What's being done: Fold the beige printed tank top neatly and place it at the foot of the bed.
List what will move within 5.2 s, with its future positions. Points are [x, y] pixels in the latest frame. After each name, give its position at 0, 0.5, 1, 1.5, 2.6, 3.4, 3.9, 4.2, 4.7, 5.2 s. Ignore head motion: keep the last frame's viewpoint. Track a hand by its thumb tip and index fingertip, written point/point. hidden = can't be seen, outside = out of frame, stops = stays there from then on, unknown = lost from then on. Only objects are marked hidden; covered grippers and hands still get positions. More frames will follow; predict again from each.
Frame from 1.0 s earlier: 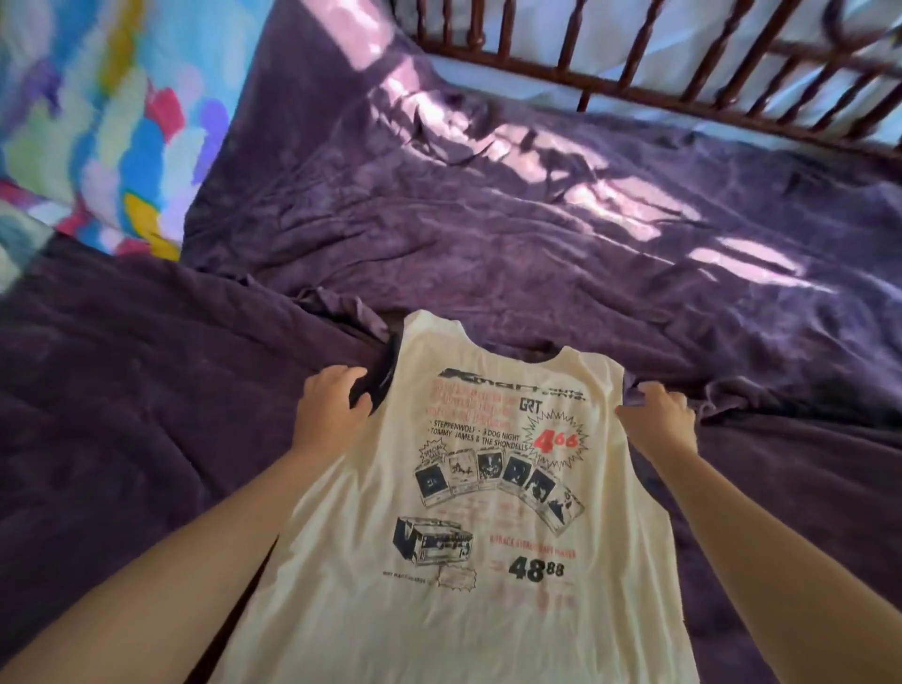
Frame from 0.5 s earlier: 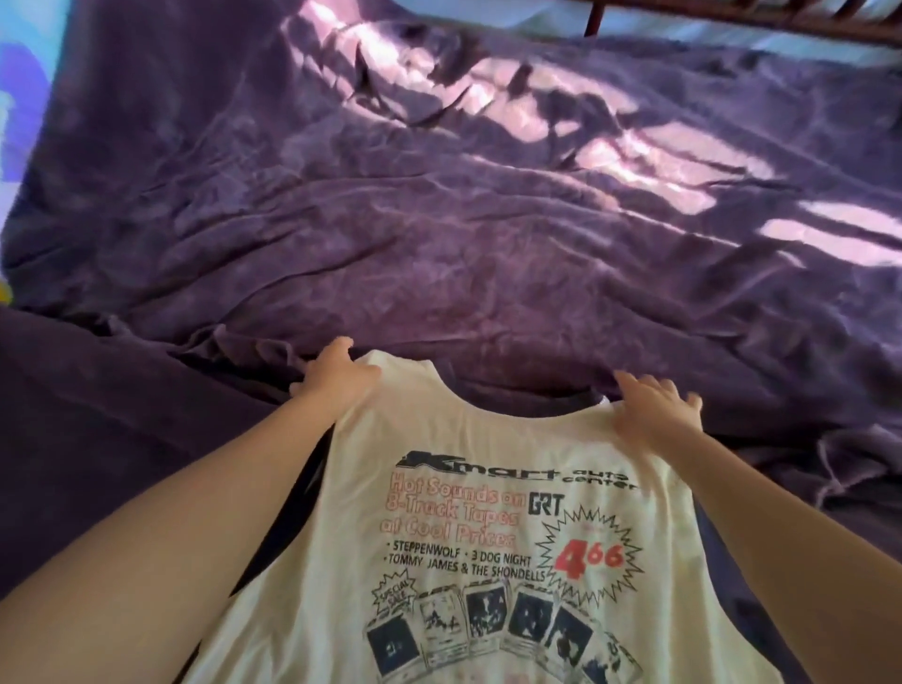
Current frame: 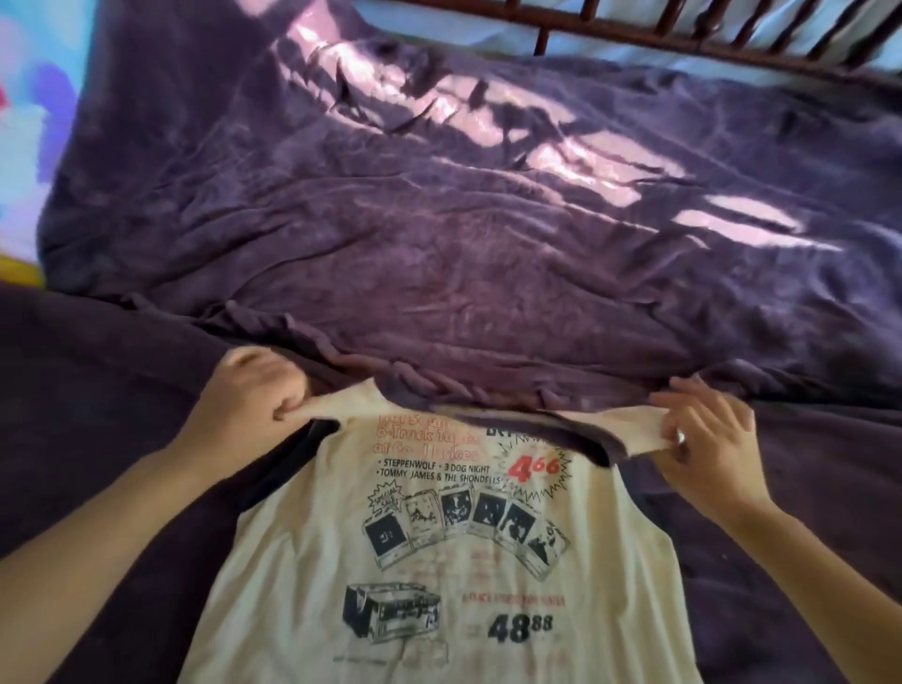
beige printed tank top: [451, 564] [455, 632] [455, 603] [448, 614] outside outside outside outside outside outside
left hand: [321, 382]/[283, 404] [334, 517]/[351, 492] [323, 441]/[303, 443] [305, 461]/[320, 433] outside/[225, 677] outside outside outside outside outside
right hand: [657, 428]/[661, 429] [594, 572]/[596, 531] [621, 465]/[648, 486] [608, 494]/[597, 438] outside outside outside outside outside outside

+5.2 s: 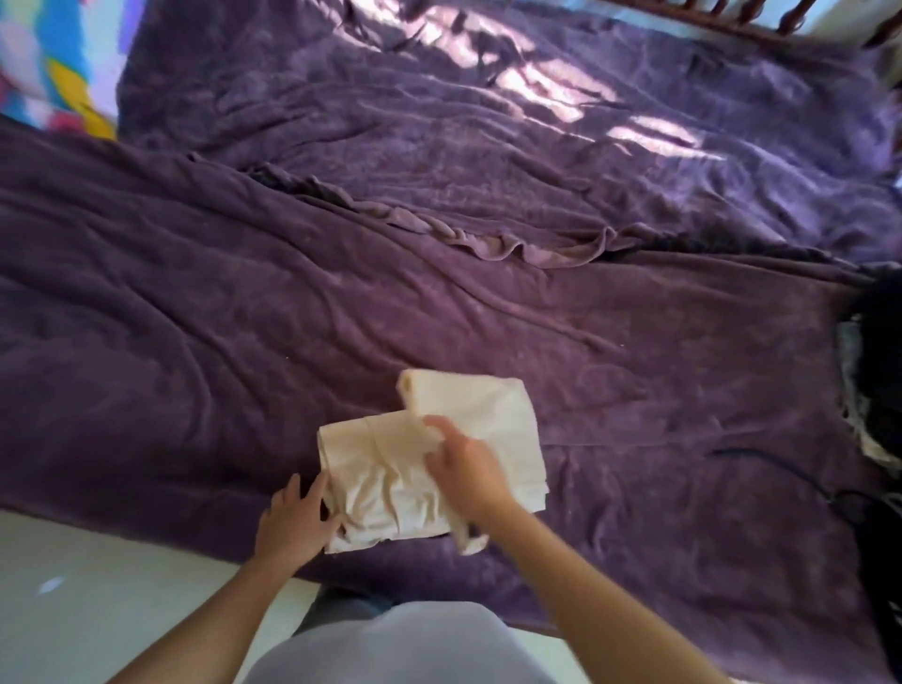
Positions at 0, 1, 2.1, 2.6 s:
beige printed tank top: [430, 463] [415, 458] [631, 372] outside
left hand: [341, 506]/[323, 465] [404, 577]/[407, 495] [541, 331]/[551, 334] outside
right hand: [427, 450]/[419, 416] [487, 519]/[451, 466] [721, 447]/[724, 412] outside

